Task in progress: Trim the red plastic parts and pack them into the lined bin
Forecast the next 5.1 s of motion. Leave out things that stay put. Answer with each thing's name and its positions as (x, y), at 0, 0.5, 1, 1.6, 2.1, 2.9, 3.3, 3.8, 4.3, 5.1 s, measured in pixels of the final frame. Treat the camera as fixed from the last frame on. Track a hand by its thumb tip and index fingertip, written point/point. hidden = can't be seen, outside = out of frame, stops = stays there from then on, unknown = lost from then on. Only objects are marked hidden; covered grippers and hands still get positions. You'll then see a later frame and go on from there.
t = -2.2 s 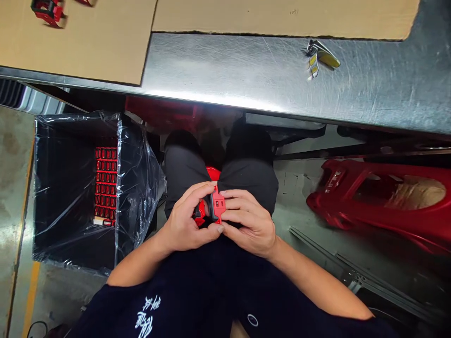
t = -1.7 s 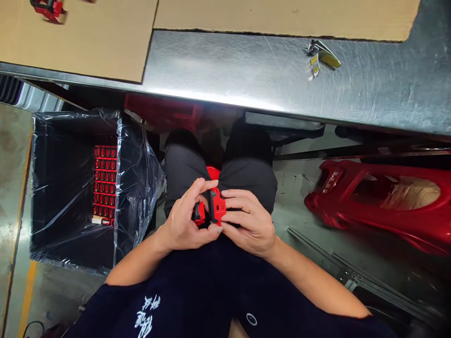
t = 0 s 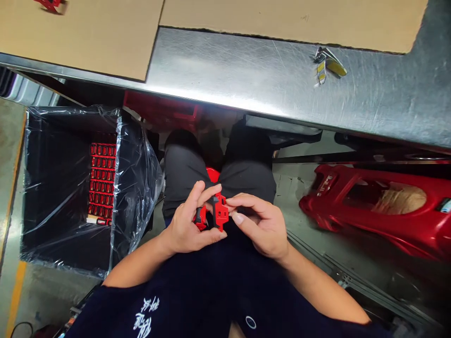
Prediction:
red and black plastic part: (220, 212) (220, 213) (221, 212) (223, 208) (219, 209) (218, 207) (215, 206) (212, 206) (215, 207) (219, 202)
red and black plastic part: (201, 219) (202, 218) (203, 219) (205, 218) (200, 211) (199, 208) (196, 209) (194, 212) (191, 217) (193, 210)
left hand: (224, 235)/(200, 181) (224, 231)/(204, 183) (226, 234)/(206, 181) (224, 231)/(215, 184) (220, 220)/(218, 199) (212, 209)/(216, 194) (202, 202)/(210, 193) (199, 207)/(198, 206) (212, 219)/(199, 196) (211, 209)/(209, 195)
right hand: (232, 213)/(226, 204) (229, 217)/(222, 207) (228, 211)/(222, 203) (224, 213)/(224, 210) (220, 220)/(220, 217) (222, 224)/(222, 217) (219, 221)/(223, 215) (220, 219)/(222, 211) (227, 202)/(220, 199) (225, 209)/(226, 200)

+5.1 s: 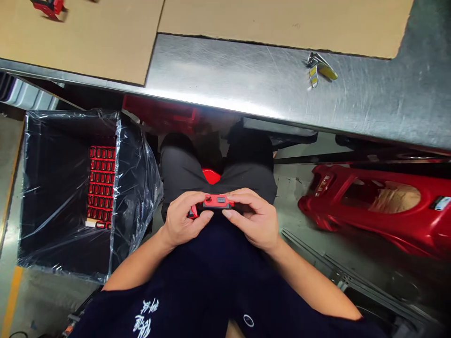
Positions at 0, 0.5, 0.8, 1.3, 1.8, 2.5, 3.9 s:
red and black plastic part: (218, 203) (227, 217) (226, 219) (212, 205) (213, 211) (221, 217) (215, 216)
red and black plastic part: (193, 211) (206, 222) (209, 219) (197, 212) (194, 218) (199, 220) (199, 218)
metal nail clipper: (319, 68) (319, 68) (319, 68) (319, 68) (306, 118) (237, 229) (224, 232)
left hand: (211, 210)/(208, 196) (225, 230)/(217, 217) (224, 229)/(224, 196) (218, 226)/(209, 187) (218, 232)/(207, 190) (225, 237)/(218, 196) (212, 226)/(216, 192)
right hand: (224, 210)/(225, 201) (222, 206)/(223, 199) (215, 206)/(220, 195) (295, 99)/(330, 74) (305, 123)/(305, 113) (235, 240)/(233, 238) (231, 238)/(220, 237)

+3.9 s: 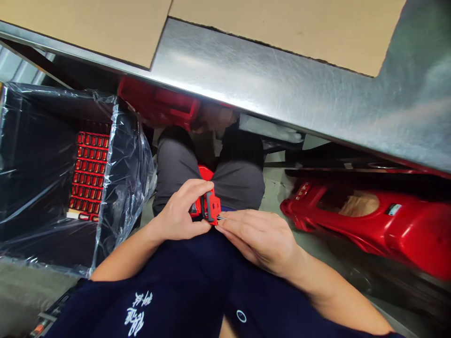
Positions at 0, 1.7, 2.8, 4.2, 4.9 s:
red and black plastic part: (211, 207) (195, 200) (207, 200) (209, 203) (196, 198)
red and black plastic part: (196, 208) (184, 208) (193, 204) (184, 201) (186, 199)
metal nail clipper: (223, 220) (317, 74) stops
left hand: (207, 217)/(216, 184) (204, 228)/(189, 176) (215, 226)/(204, 181) (198, 221)/(201, 184) (201, 210)/(196, 196)
right hand: (227, 227)/(217, 226) (254, 135)/(250, 132) (212, 217)/(210, 204) (211, 221)/(214, 210) (206, 204)/(205, 184)

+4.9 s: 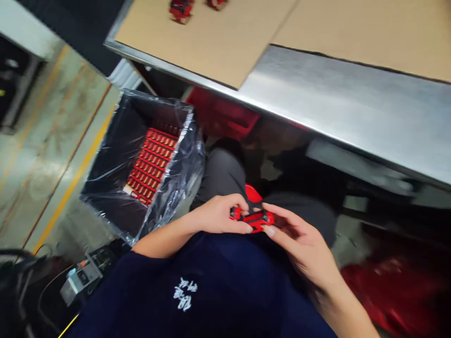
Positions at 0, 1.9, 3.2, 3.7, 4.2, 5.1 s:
red and black plastic part: (258, 219) (123, 187) (160, 194) stops
red and black plastic part: (236, 213) hidden (272, 227) (268, 227) (273, 237) (272, 231)
left hand: (252, 231)/(246, 214) (129, 165)/(128, 168) (263, 250)/(293, 207) (268, 249)/(284, 207) (257, 246)/(299, 216) (254, 233)/(292, 205)
right hand: (262, 228)/(261, 206) (248, 200)/(251, 196) (262, 235)/(258, 236) (262, 241)/(267, 251) (289, 250)/(273, 242) (278, 244)/(271, 242)

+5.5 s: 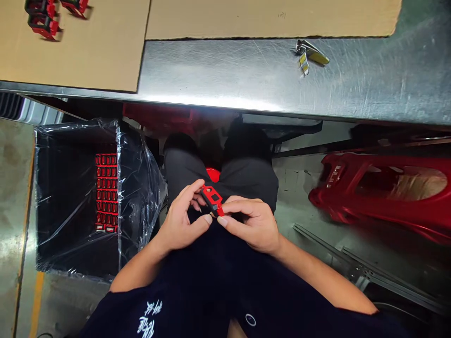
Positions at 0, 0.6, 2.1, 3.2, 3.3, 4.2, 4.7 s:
red and black plastic part: (212, 200) (210, 201) (214, 206) (220, 218) (219, 220) (218, 218) (220, 206)
left hand: (208, 214)/(206, 181) (222, 223)/(208, 180) (218, 218)/(191, 202) (218, 231)/(194, 203) (219, 233)/(193, 198) (217, 235)/(196, 186) (217, 229)/(212, 186)
right hand: (218, 217)/(214, 216) (214, 223)/(213, 221) (210, 218)/(213, 201) (226, 221)/(217, 201) (227, 221)/(217, 203) (228, 207)/(220, 208) (221, 212)/(222, 211)

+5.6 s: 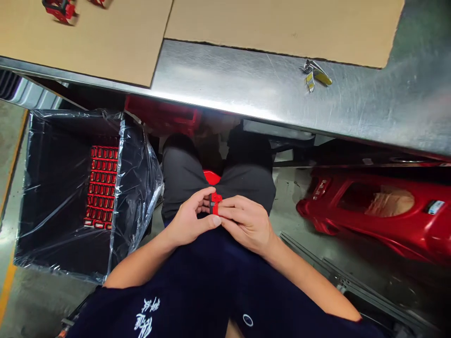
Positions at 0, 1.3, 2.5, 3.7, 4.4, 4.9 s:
red and black plastic part: (215, 204) (207, 212) (219, 218) (202, 206) (198, 214) (213, 217)
metal nail clipper: (315, 73) (241, 206) (236, 230) (227, 220) (306, 70) (306, 70)
left hand: (221, 220)/(217, 190) (213, 232)/(204, 189) (220, 235)/(223, 194) (212, 225)/(202, 186) (215, 235)/(190, 197) (217, 224)/(210, 210)
right hand: (217, 215)/(209, 217) (252, 211)/(248, 204) (233, 243)/(231, 240) (239, 231)/(230, 228) (303, 99)/(298, 96) (217, 211)/(215, 223)

